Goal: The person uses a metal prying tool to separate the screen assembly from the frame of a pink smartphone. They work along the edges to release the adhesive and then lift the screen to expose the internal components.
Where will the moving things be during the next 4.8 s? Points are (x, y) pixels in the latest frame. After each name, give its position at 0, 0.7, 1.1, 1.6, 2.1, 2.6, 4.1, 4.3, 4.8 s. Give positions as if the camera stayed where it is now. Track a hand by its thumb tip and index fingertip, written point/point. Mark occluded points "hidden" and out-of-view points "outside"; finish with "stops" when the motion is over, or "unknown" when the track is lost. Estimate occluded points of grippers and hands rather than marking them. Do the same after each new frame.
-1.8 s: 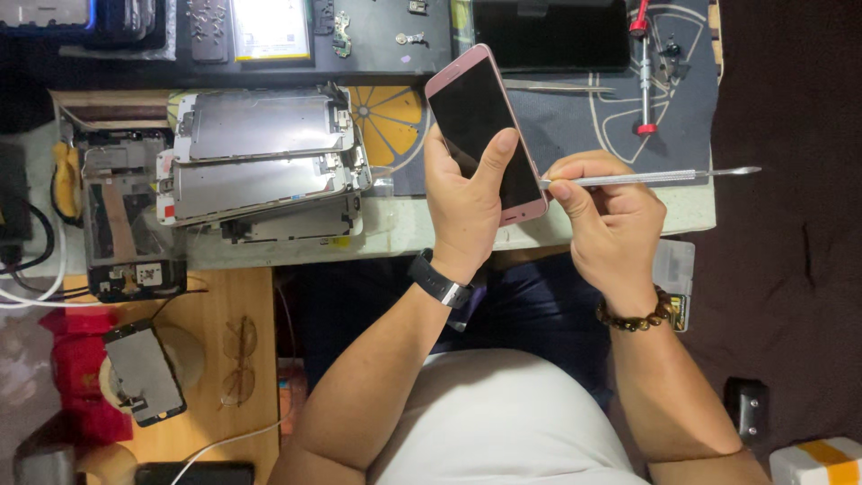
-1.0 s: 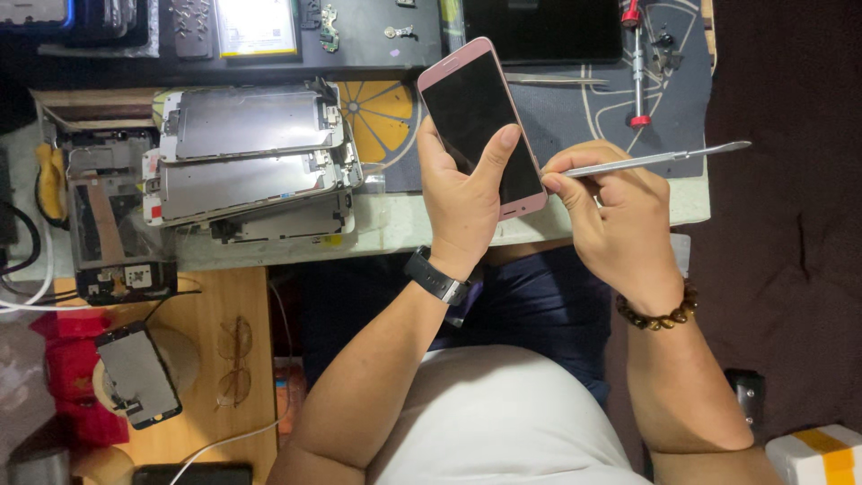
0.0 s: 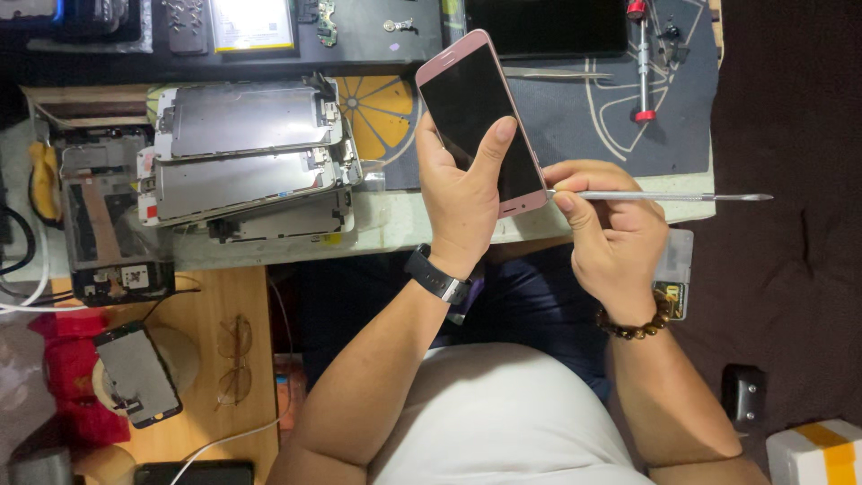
metal prying tool: (660, 195) (660, 191) (656, 210) (656, 192) (661, 199) (653, 199) (655, 199) (653, 193) (643, 215)
left hand: (504, 125)/(469, 104) (504, 125)/(468, 102) (501, 128)/(467, 105) (521, 134)/(466, 104) (538, 146)/(474, 118) (524, 144)/(468, 111) (528, 174)/(456, 108) (524, 175)/(454, 106) (529, 175)/(450, 102)

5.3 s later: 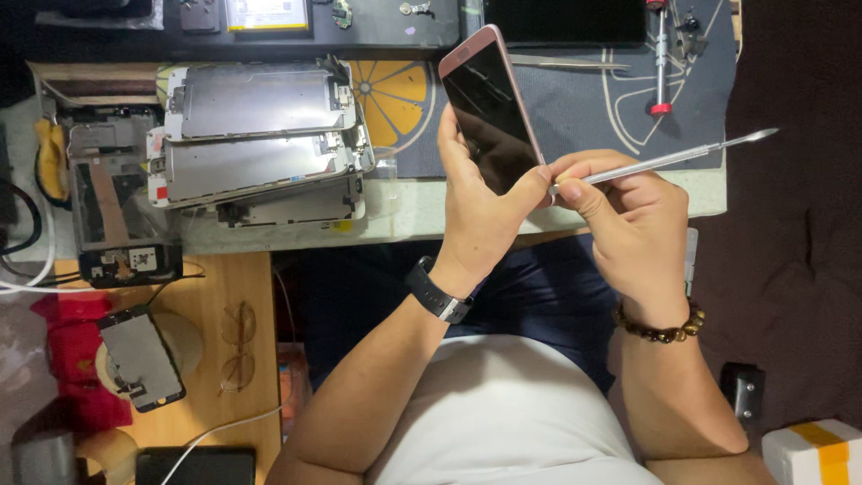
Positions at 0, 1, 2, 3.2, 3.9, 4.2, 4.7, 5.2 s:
pink smartphone: (496, 119) (515, 127) (497, 129) (515, 142) (518, 141) (522, 143) (523, 142) (540, 154)
metal prying tool: (665, 160) (682, 186) (666, 192) (670, 153) (671, 93) (681, 61) (691, 30) (711, 28)
left hand: (541, 172)/(466, 95) (550, 191)/(461, 106) (542, 182)/(454, 88) (559, 194)/(484, 97) (562, 189)/(494, 85) (566, 192)/(499, 89) (564, 198)/(504, 96) (575, 210)/(528, 102)
right hand: (564, 182)/(562, 179) (565, 196)/(569, 194) (561, 195)/(559, 187) (565, 163)/(568, 164) (558, 101)/(562, 100) (558, 74)/(563, 77) (574, 54)/(577, 60) (589, 45)/(583, 62)

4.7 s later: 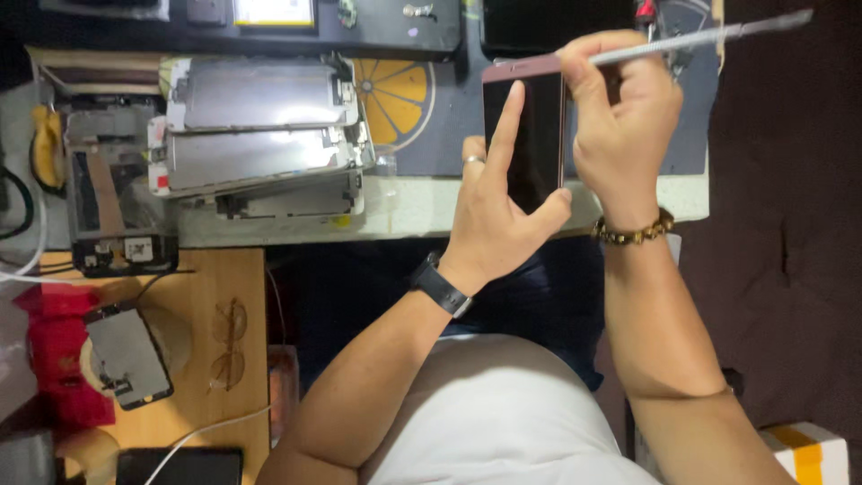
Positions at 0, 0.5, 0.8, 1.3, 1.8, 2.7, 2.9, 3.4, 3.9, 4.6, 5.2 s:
pink smartphone: (524, 141) (540, 154) (535, 140) (492, 167) (486, 171) (483, 177) (482, 177) (478, 178) (480, 180) stops
metal prying tool: (687, 40) (704, 39) (737, 41) (643, 141) (631, 131) (618, 131) (614, 130) (608, 127) (611, 124) (612, 129) (606, 111)
left hand: (561, 197)/(507, 96) (572, 209)/(531, 102) (531, 194)/(510, 61) (508, 195)/(486, 110) (515, 193)/(479, 115) (514, 198)/(486, 122) (512, 199)/(484, 124) (508, 205)/(492, 127) (510, 207)/(494, 128) (510, 206)/(492, 128) (513, 212)/(499, 132)
right hand: (576, 59)/(578, 64) (591, 50)/(584, 67) (615, 75)/(609, 80) (567, 140)/(564, 138) (562, 142)/(557, 139) (555, 140)/(551, 140) (552, 139)/(546, 135) (564, 132)/(554, 134) (562, 131)/(551, 135) (558, 124)/(550, 128) (556, 116)/(544, 122)

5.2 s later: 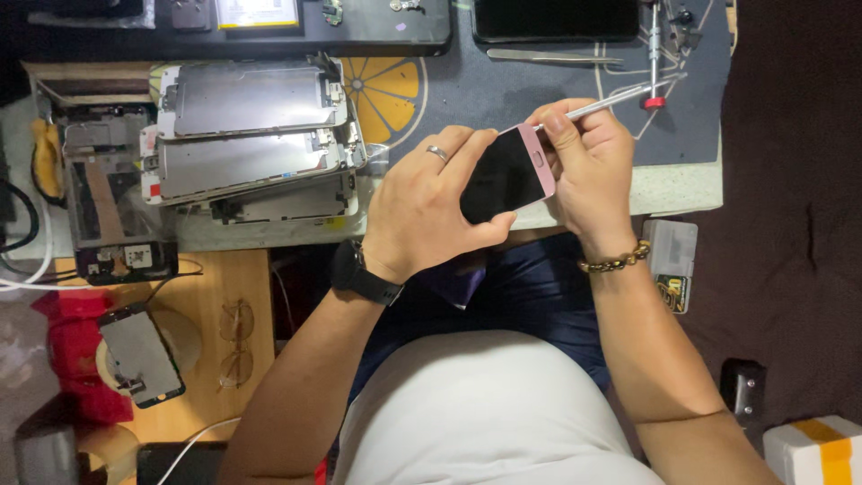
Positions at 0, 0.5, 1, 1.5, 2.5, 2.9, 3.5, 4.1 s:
pink smartphone: (477, 185) (478, 189) (492, 169) (490, 142) (478, 147) (476, 146) (480, 150) (483, 154)
metal prying tool: (606, 102) (601, 97) (638, 120) (630, 184) (612, 191) (607, 181) (606, 172) (609, 162)
left hand: (509, 213)/(490, 132) (507, 223)/(498, 139) (501, 212)/(545, 136) (523, 225)/(501, 154) (512, 219)/(483, 164) (504, 231)/(482, 169) (507, 223)/(481, 169) (507, 220)/(481, 170)
right hand: (553, 110)/(541, 117) (554, 114)/(548, 120) (570, 146)/(573, 140) (557, 186)/(563, 181) (530, 201)/(534, 192) (530, 189)/(533, 183) (536, 169)/(527, 165) (539, 162)/(532, 162)

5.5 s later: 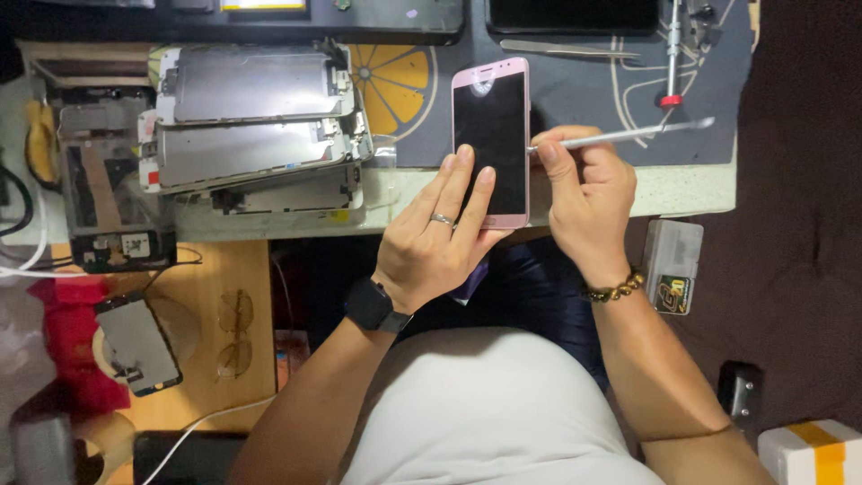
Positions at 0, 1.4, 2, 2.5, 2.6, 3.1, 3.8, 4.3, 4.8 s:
pink smartphone: (490, 144) (493, 143) (485, 159) (486, 156) (484, 157) (483, 159) stops
metal prying tool: (622, 135) (623, 103) (606, 160) (604, 162) (606, 155) (606, 153) (613, 151) (618, 142) (625, 119)
left hand: (506, 219)/(484, 165) (507, 218)/(485, 165) (519, 186)/(486, 146) (513, 179)/(488, 135) (512, 179)/(486, 135) (511, 179)/(487, 138) (510, 184)/(486, 141) (511, 188)/(490, 144) (508, 191)/(489, 143)
right hand: (544, 131)/(538, 134) (544, 108)/(540, 115) (531, 151)/(530, 151) (529, 151)/(531, 149) (531, 149)/(533, 149) (536, 148)/(534, 146) (536, 137)/(534, 136) (548, 123)/(543, 123) (556, 113)/(552, 113)

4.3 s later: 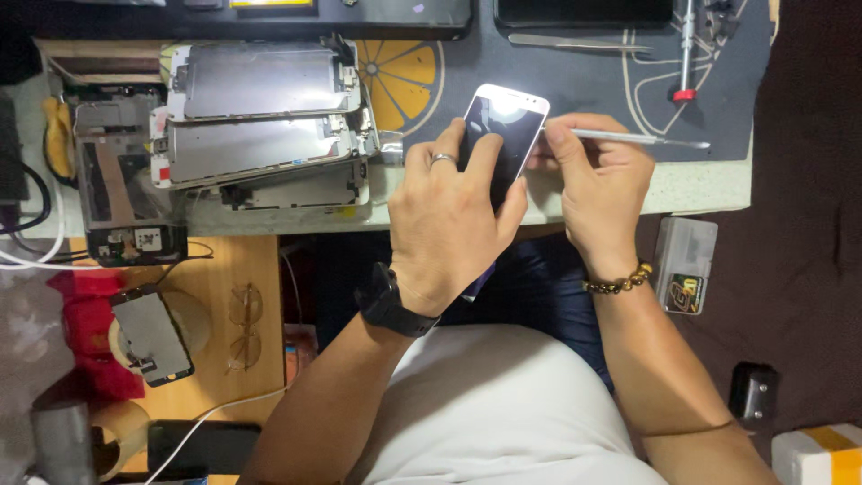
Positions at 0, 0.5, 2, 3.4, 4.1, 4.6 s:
pink smartphone: (489, 159) (490, 160) (509, 163) (509, 169) (511, 175) (513, 176)
metal prying tool: (628, 137) (635, 113) (669, 107) (657, 90) (663, 92) (661, 85)
left hand: (516, 184)/(495, 140) (514, 187)/(495, 139) (527, 199)/(508, 104) (528, 209)/(513, 115) stops
right hand: (555, 119)/(550, 119) (564, 108)/(560, 108) (598, 128)/(586, 130) (595, 120)/(588, 117) (599, 111)/(587, 111) (597, 107)/(585, 108)

